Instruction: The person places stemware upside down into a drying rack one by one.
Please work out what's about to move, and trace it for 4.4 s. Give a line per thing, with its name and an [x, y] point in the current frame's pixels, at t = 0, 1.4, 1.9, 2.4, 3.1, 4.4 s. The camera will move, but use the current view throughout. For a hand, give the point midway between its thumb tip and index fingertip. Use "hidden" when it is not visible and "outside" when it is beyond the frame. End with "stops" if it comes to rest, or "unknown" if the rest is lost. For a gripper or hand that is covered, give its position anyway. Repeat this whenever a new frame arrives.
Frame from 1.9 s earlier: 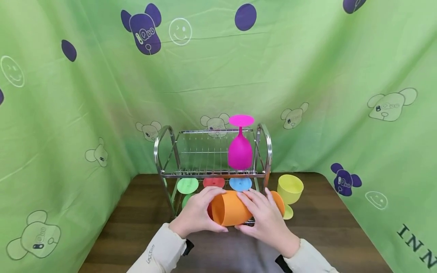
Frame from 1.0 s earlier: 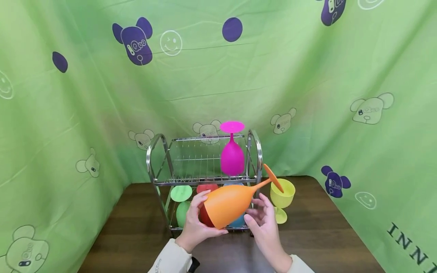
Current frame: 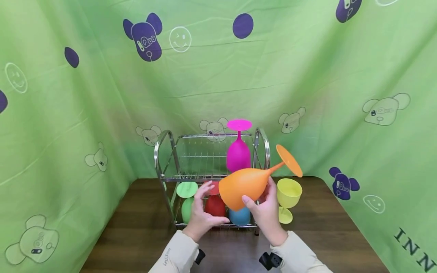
orange plastic wine glass: [253, 181] [211, 146] [210, 147] [209, 151] stops
left hand: [231, 202] [176, 185] [176, 187] [176, 188] [176, 189] [216, 206]
right hand: [264, 184] [223, 145] [221, 147] [221, 149] [224, 151] [259, 205]

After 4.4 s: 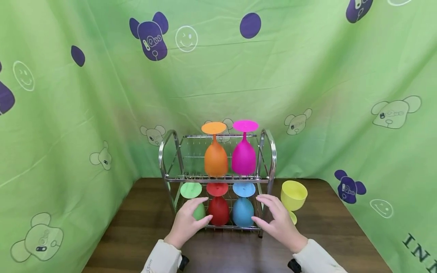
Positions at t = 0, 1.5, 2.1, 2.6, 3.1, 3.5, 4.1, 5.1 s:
yellow plastic wine glass: [293, 200] [293, 200] [293, 198] [292, 201] [295, 209] [293, 213] [273, 223] [252, 194]
left hand: [221, 208] [259, 215] [255, 214] [254, 213] [258, 211] [272, 210] [276, 218] [238, 201]
right hand: [266, 208] [312, 203] [304, 198] [305, 201] [304, 206] [302, 211] [281, 220] [274, 205]

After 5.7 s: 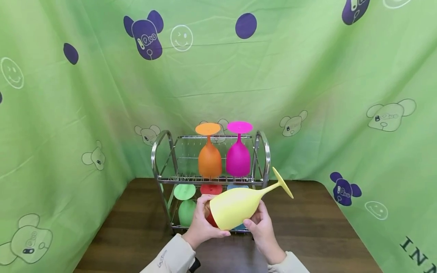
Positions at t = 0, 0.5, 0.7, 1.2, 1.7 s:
yellow plastic wine glass: [244, 204] [234, 196] [228, 184] [205, 149] [185, 148]
left hand: [234, 214] [217, 208] [197, 203] [168, 186] [173, 183]
right hand: [256, 205] [246, 195] [239, 184] [217, 149] [197, 148]

